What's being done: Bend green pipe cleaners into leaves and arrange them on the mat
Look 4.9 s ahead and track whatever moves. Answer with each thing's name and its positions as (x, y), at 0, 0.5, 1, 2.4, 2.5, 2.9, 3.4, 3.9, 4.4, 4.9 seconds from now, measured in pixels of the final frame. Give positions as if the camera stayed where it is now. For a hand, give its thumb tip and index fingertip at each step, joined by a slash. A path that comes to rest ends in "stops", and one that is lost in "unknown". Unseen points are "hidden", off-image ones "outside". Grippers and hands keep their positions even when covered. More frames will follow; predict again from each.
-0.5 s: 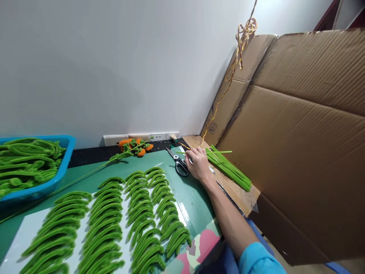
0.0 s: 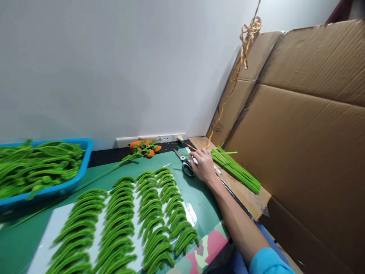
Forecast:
green pipe cleaner: (217, 154) (202, 140) (75, 155) (125, 158) (124, 159) (113, 159) (112, 165) (112, 168) (104, 176) (96, 181)
right hand: (190, 157)/(189, 156) (167, 162)/(160, 168) (87, 216)/(64, 268) (125, 130)/(111, 184) (115, 134)/(119, 180) (104, 145)/(106, 167) (108, 154)/(109, 161) (107, 151)/(133, 178) (105, 150)/(121, 179) (105, 149)/(134, 167)

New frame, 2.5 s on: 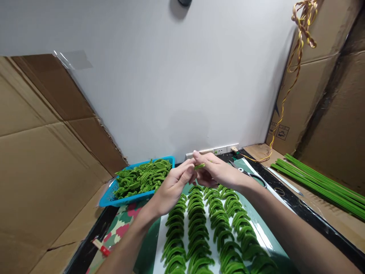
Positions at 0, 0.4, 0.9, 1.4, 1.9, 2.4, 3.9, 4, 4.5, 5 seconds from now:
green pipe cleaner: (198, 167) (192, 166) (193, 171) (194, 173) (189, 178) (187, 181) (195, 170) (194, 167) (194, 163) (198, 162)
left hand: (196, 167)/(202, 179) (190, 160)/(192, 175) (194, 165)/(199, 174) (195, 167)/(205, 178) (195, 165)/(195, 180) (195, 166)/(191, 184) (195, 163)/(198, 181) (191, 159)/(196, 181) (194, 163)/(185, 181) (199, 162)/(188, 181)
right hand: (193, 150)/(198, 182) (188, 158)/(190, 172) (190, 163)/(190, 167) (190, 162)/(206, 181) (188, 160)/(198, 180) (189, 160)/(205, 173) (195, 154)/(208, 167) (197, 151)/(210, 164) stops

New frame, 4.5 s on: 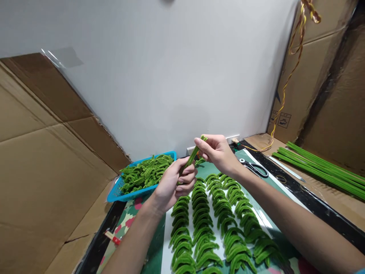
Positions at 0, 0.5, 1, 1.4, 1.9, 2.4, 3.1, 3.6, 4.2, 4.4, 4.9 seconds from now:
green pipe cleaner: (193, 156) (197, 155) (196, 155) (196, 156) (198, 156) (202, 152) (207, 148) (210, 145) stops
left hand: (193, 156)/(185, 173) (197, 155)/(187, 173) (195, 153)/(192, 173) (196, 154)/(191, 175) (196, 155)/(191, 177) (197, 157)/(192, 179) (198, 156)/(193, 183) (201, 156)/(192, 179) (195, 155)/(195, 178) (194, 154)/(197, 176) (198, 158)/(199, 178)
right hand: (194, 140)/(206, 156) (194, 142)/(208, 155) (194, 145)/(208, 160) (192, 147)/(209, 163) (195, 144)/(211, 165) (202, 136)/(214, 157) (207, 130)/(218, 150) (209, 130)/(220, 152) (214, 127)/(222, 149) stops

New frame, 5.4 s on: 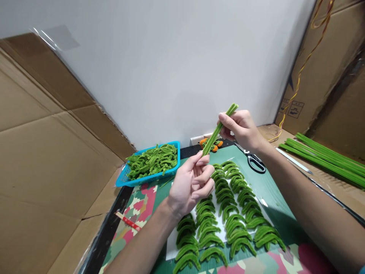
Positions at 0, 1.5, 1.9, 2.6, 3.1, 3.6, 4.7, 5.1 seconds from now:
green pipe cleaner: (216, 132) (216, 135) (206, 144) (203, 146) (202, 146) (204, 146) (196, 141) (195, 143)
left hand: (203, 151)/(200, 168) (206, 146)/(206, 147) (186, 141)/(198, 144) (197, 145)/(200, 151) (200, 145)/(202, 149) (202, 146)/(202, 151) (194, 143)/(192, 150) (197, 144)/(194, 148)
right hand: (218, 115)/(225, 136) (208, 134)/(221, 147) (202, 144)/(214, 153) (200, 145)/(214, 157) (200, 149)/(213, 158) (201, 148)/(213, 156) (196, 141)/(201, 145) (200, 145)/(198, 150)

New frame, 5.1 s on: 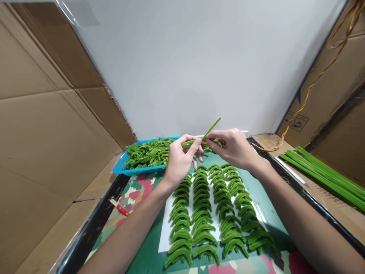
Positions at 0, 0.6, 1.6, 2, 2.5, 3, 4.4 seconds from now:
green pipe cleaner: (203, 139) (205, 143) (207, 146) (205, 145) (204, 144) (204, 142) (208, 147)
left hand: (207, 140)/(201, 144) (211, 143)/(204, 146) (214, 147)/(206, 150) (209, 141)/(204, 146) (209, 143)/(203, 146) (201, 144)/(199, 146) (201, 152)/(206, 155)
right hand: (208, 142)/(204, 147) (217, 147)/(212, 156) (213, 151)/(213, 154) (209, 145)/(204, 146) (208, 145)/(203, 145) (203, 143)/(201, 148) (202, 147)/(210, 154)

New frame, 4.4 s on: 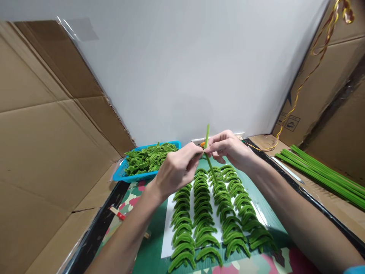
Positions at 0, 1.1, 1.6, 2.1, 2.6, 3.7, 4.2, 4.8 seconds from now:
green pipe cleaner: (206, 150) (208, 140) (207, 138) (207, 133) (198, 148) (209, 155) (199, 153) (194, 148)
left hand: (199, 156)/(204, 158) (201, 146)/(193, 150) (202, 144)/(193, 145) (212, 155)/(208, 154) (195, 140)/(193, 148) (213, 160)/(209, 170) (203, 145)/(200, 151) (199, 142)/(198, 144)
right hand: (200, 150)/(208, 156) (203, 138)/(210, 152) (199, 139)/(203, 142) (206, 134)/(206, 133) (193, 151)/(198, 151) (201, 170)/(218, 173) (200, 147)/(203, 144) (197, 143)/(198, 142)

